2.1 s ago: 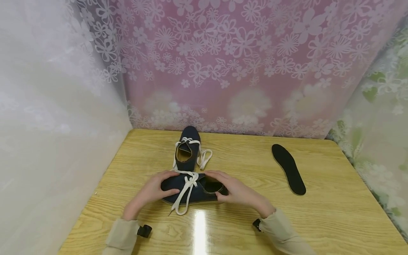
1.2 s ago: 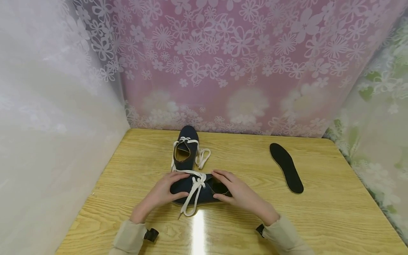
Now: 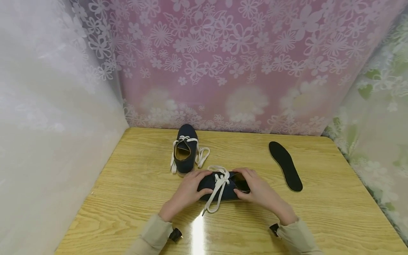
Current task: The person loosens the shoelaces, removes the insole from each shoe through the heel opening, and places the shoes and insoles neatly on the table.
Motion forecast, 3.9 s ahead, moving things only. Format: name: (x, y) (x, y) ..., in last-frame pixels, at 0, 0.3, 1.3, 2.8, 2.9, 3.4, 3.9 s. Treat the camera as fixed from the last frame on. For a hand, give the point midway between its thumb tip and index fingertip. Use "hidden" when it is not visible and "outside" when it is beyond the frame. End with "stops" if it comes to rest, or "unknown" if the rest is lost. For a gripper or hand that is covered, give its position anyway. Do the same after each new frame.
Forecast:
navy canvas shoe: (224, 186) (230, 184) (229, 181) stops
white shoelace: (221, 183) (226, 181) (225, 179) (226, 176) stops
left hand: (217, 180) (222, 179) (223, 176) stops
right hand: (237, 179) (243, 179) (242, 176) (239, 168) (239, 167) (248, 156) (243, 170)

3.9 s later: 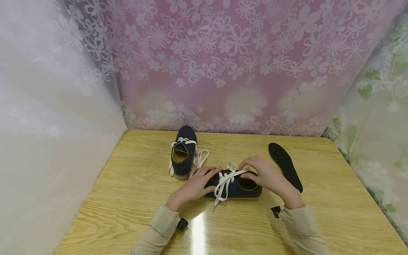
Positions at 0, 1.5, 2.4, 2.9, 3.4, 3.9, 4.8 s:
right hand: (243, 172) (241, 174) (247, 167) (239, 174) (248, 163) (238, 174) (247, 161)

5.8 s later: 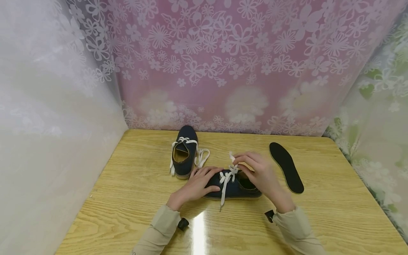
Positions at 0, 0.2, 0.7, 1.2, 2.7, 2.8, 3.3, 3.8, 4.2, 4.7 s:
right hand: (239, 165) (234, 168) (234, 174) (235, 176) (237, 171) (238, 170) (235, 171) (235, 177) (233, 176) (230, 181)

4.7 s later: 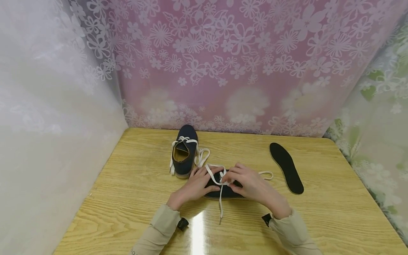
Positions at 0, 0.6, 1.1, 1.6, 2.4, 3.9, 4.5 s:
right hand: (230, 181) (234, 172) (229, 174) (236, 173) (233, 172) (237, 174) (244, 161)

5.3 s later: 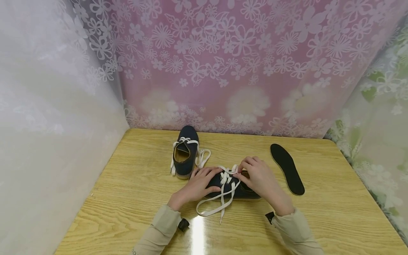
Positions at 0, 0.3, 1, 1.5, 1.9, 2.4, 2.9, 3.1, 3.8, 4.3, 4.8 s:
right hand: (241, 174) (243, 174) (235, 177) (231, 174) (230, 174) (244, 150) (230, 174) (232, 172) (242, 161) (254, 171) (253, 178)

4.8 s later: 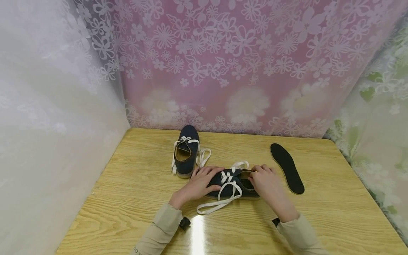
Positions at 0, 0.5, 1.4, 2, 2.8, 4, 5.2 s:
right hand: (253, 177) (252, 178) (252, 180) (252, 175) (248, 178) (263, 168) (249, 178)

